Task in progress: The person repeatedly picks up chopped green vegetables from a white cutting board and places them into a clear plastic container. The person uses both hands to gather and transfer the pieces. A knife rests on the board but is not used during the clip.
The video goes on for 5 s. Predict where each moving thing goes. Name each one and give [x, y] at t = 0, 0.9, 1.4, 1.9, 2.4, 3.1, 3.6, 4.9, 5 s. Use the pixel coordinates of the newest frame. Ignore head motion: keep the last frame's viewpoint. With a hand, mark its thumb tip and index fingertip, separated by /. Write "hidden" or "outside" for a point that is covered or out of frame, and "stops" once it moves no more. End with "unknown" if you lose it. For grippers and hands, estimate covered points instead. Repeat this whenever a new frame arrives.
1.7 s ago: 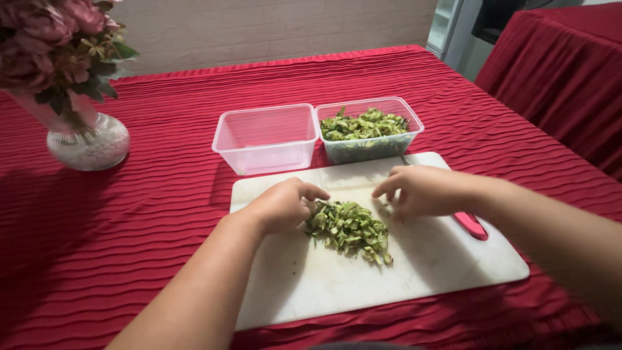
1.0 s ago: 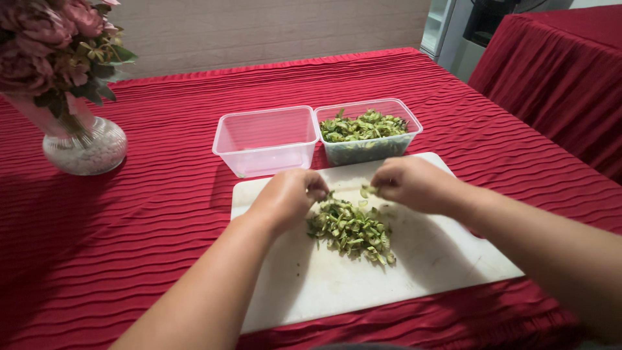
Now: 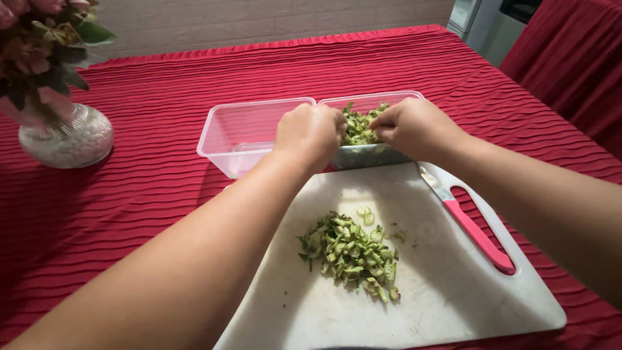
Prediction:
chopped green vegetables: [359, 127] [346, 256] [348, 254] [345, 213] [372, 131] [364, 125] [352, 256] [348, 260] [348, 259]
left hand: [337, 130]/[340, 129] [331, 223]/[341, 214] [321, 232]/[329, 225] [331, 210]/[332, 203] [353, 134]/[355, 129] [350, 135]/[350, 141] [361, 148]/[360, 145] [328, 234]/[343, 229] [332, 236]/[340, 228]
right hand: [378, 134]/[373, 127] [385, 224]/[347, 218] [376, 247]/[369, 238] [382, 235]/[376, 227] [393, 140]/[390, 134] [382, 132]/[367, 129] [390, 137]/[374, 134] [384, 260]/[368, 245] [383, 253]/[373, 245]

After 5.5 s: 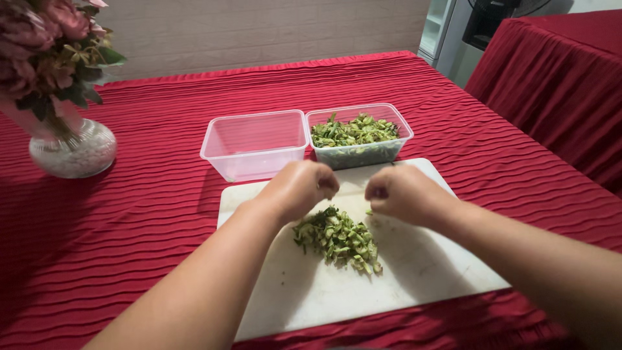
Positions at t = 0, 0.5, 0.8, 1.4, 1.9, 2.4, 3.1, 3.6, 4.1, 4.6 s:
chopped green vegetables: [350, 195] [358, 126] [351, 126] [341, 238] [341, 238] [341, 240] [355, 191] [365, 126] [358, 124] [360, 131]
left hand: [330, 192]/[335, 187] [339, 127]/[345, 125] [338, 128]/[341, 131] [341, 134]/[349, 131] [315, 206]/[337, 196] [315, 222]/[332, 215] [337, 189]/[340, 185] [346, 128]/[350, 122] [337, 127]/[348, 124] [353, 142]/[346, 155]
right hand: [374, 202]/[369, 196] [377, 127]/[372, 125] [362, 125]/[359, 120] [367, 139]/[356, 135] [380, 218]/[356, 201] [362, 229]/[346, 218] [368, 197]/[366, 190] [383, 130]/[381, 127] [374, 126]/[374, 122] [376, 133]/[369, 136]

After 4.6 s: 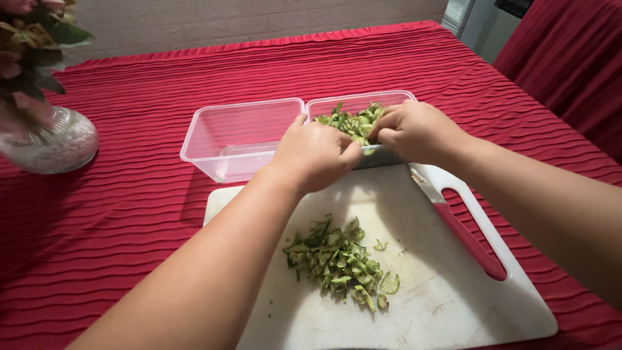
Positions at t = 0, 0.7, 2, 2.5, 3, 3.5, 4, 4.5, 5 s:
chopped green vegetables: [362, 134] [332, 267] [338, 204] [358, 135] [353, 134] [335, 270] [335, 270] [338, 262] [358, 164]
left hand: [351, 149]/[344, 162] [306, 220]/[326, 211] [323, 201]/[331, 193] [343, 134]/[348, 130] [342, 140]/[351, 138] [317, 187]/[335, 176] [324, 254]/[334, 237] [324, 249]/[331, 239] [332, 172]/[337, 160]
right hand: [382, 135]/[374, 137] [360, 213]/[341, 205] [369, 212]/[369, 207] [368, 137]/[370, 129] [365, 133]/[356, 130] [362, 185]/[345, 178] [368, 275]/[339, 239] [356, 257]/[350, 247] [382, 177]/[378, 172]

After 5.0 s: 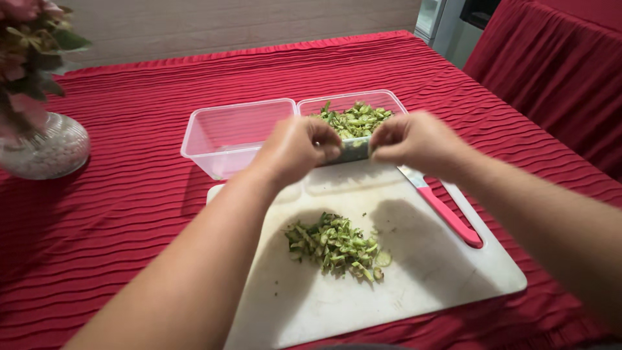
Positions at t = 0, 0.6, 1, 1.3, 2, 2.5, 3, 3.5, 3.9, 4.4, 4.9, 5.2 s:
chopped green vegetables: [354, 150] [357, 119] [357, 119] [338, 248] [338, 248] [334, 248] [298, 193] [327, 117] [334, 125] [335, 250] stops
left hand: [333, 155]/[336, 145] [325, 126]/[329, 125] [337, 126]/[332, 132] [320, 141]/[324, 135] [282, 246]/[292, 219] [298, 246]/[299, 230] [297, 205]/[298, 200] [327, 126]/[325, 115] [326, 129]/[329, 124] [324, 141]/[328, 126] [290, 205]/[296, 187] [280, 247]/[288, 215]
right hand: [377, 159]/[373, 154] [392, 113]/[390, 105] [392, 116]/[385, 108] [397, 129]/[386, 116] [389, 281]/[364, 225] [371, 268]/[361, 248] [386, 214]/[382, 208] [393, 127]/[392, 121] [394, 115]/[394, 103] [399, 124]/[388, 112] [389, 198]/[367, 178] [381, 245]/[362, 222]

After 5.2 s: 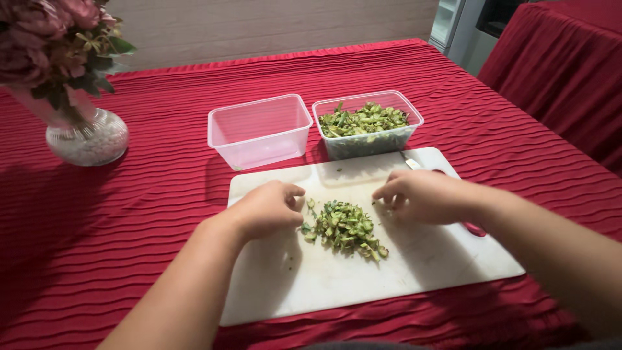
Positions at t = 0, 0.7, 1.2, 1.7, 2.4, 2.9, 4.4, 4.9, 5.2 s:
chopped green vegetables: [344, 228] [346, 225] [389, 169] [412, 145] [399, 99] [352, 228] [351, 226] [358, 194] [359, 169]
left hand: [297, 219]/[304, 194] [321, 211]/[329, 203] [333, 147]/[335, 144] [338, 118]/[342, 116] [324, 142]/[326, 138] [310, 198]/[314, 183] [343, 212]/[338, 204] [355, 195]/[351, 186] [362, 168]/[358, 161]
right hand: [388, 218]/[371, 200] [369, 214]/[363, 205] [394, 178]/[392, 170] [416, 152]/[410, 149] [400, 108]/[398, 103] [397, 113]/[386, 105] [368, 214]/[365, 207] [371, 197]/[369, 193] [378, 170]/[375, 166]

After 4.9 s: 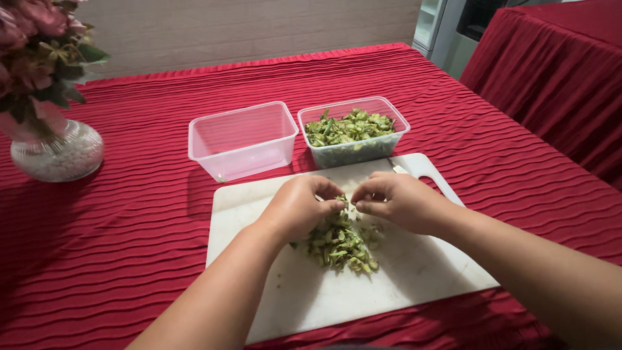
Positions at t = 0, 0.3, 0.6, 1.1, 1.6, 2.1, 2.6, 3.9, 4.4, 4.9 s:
chopped green vegetables: [346, 204] [347, 178] [355, 126] [350, 118] [343, 242] [343, 242] [349, 243] [351, 124] [345, 127] [341, 243]
left hand: [342, 206]/[338, 196] [349, 178]/[345, 171] [347, 130]/[344, 124] [332, 122]/[338, 111] [322, 161]/[327, 159] [316, 219]/[327, 204] [346, 239]/[341, 227] [333, 131]/[331, 130] [341, 139]/[334, 143] [318, 172]/[325, 157]
right hand: [359, 208]/[357, 203] [366, 179]/[362, 176] [372, 134]/[368, 129] [364, 117]/[357, 106] [357, 164]/[337, 159] [368, 219]/[329, 212] [371, 249]/[346, 228] [371, 123]/[369, 116] [372, 131]/[359, 131] [380, 179]/[357, 170]

